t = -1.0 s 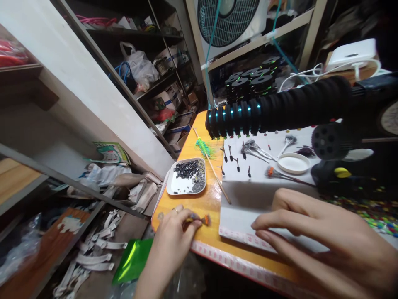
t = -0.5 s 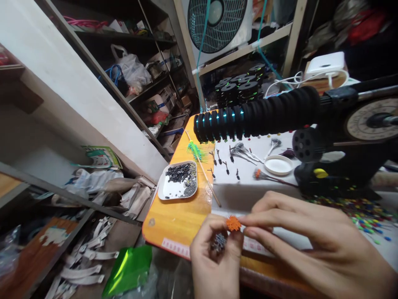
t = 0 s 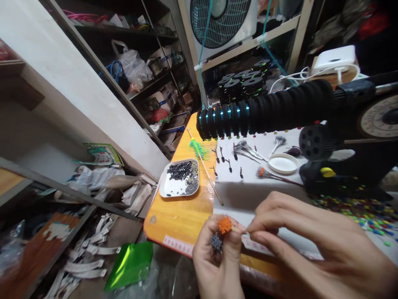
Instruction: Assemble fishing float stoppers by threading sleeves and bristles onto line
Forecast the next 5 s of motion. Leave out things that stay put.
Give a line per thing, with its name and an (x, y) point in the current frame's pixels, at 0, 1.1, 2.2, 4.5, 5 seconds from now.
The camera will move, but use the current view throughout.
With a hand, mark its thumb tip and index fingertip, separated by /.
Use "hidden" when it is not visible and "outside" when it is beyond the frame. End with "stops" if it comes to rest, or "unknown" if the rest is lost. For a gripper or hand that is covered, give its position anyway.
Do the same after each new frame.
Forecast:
orange-tipped stopper bundle: (225, 225) (223, 229) (192, 267) (225, 206) (225, 206)
left hand: (234, 225)/(238, 233) (231, 227)/(231, 236) (179, 239)/(184, 251) unknown
right hand: (255, 232)/(253, 243) (252, 239)/(247, 247) (277, 253)/(278, 272) (245, 241)/(252, 245) (250, 242)/(254, 247)

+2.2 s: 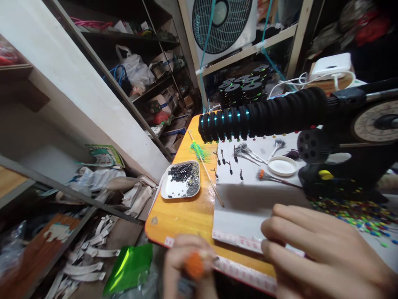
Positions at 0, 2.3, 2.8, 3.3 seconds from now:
orange-tipped stopper bundle: (195, 265) (225, 207) stops
right hand: (276, 252)/(277, 271) (245, 240)/(252, 245) (250, 242)/(254, 247) (247, 248)/(247, 238)

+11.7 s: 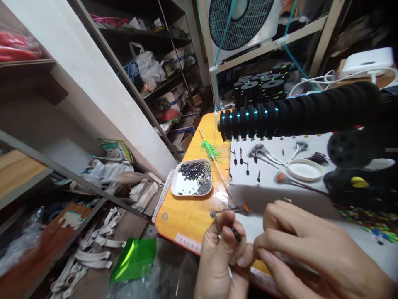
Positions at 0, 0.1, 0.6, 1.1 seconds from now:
thin bundle with black sleeves: (236, 234) (238, 235) (241, 241) (258, 246)
left hand: (230, 224)/(233, 217) (233, 225)/(236, 219) (237, 232)/(234, 231) (250, 235)/(250, 234)
right hand: (262, 240)/(268, 268) (262, 241)/(270, 269) (264, 247)/(281, 278) (267, 260)/(278, 288)

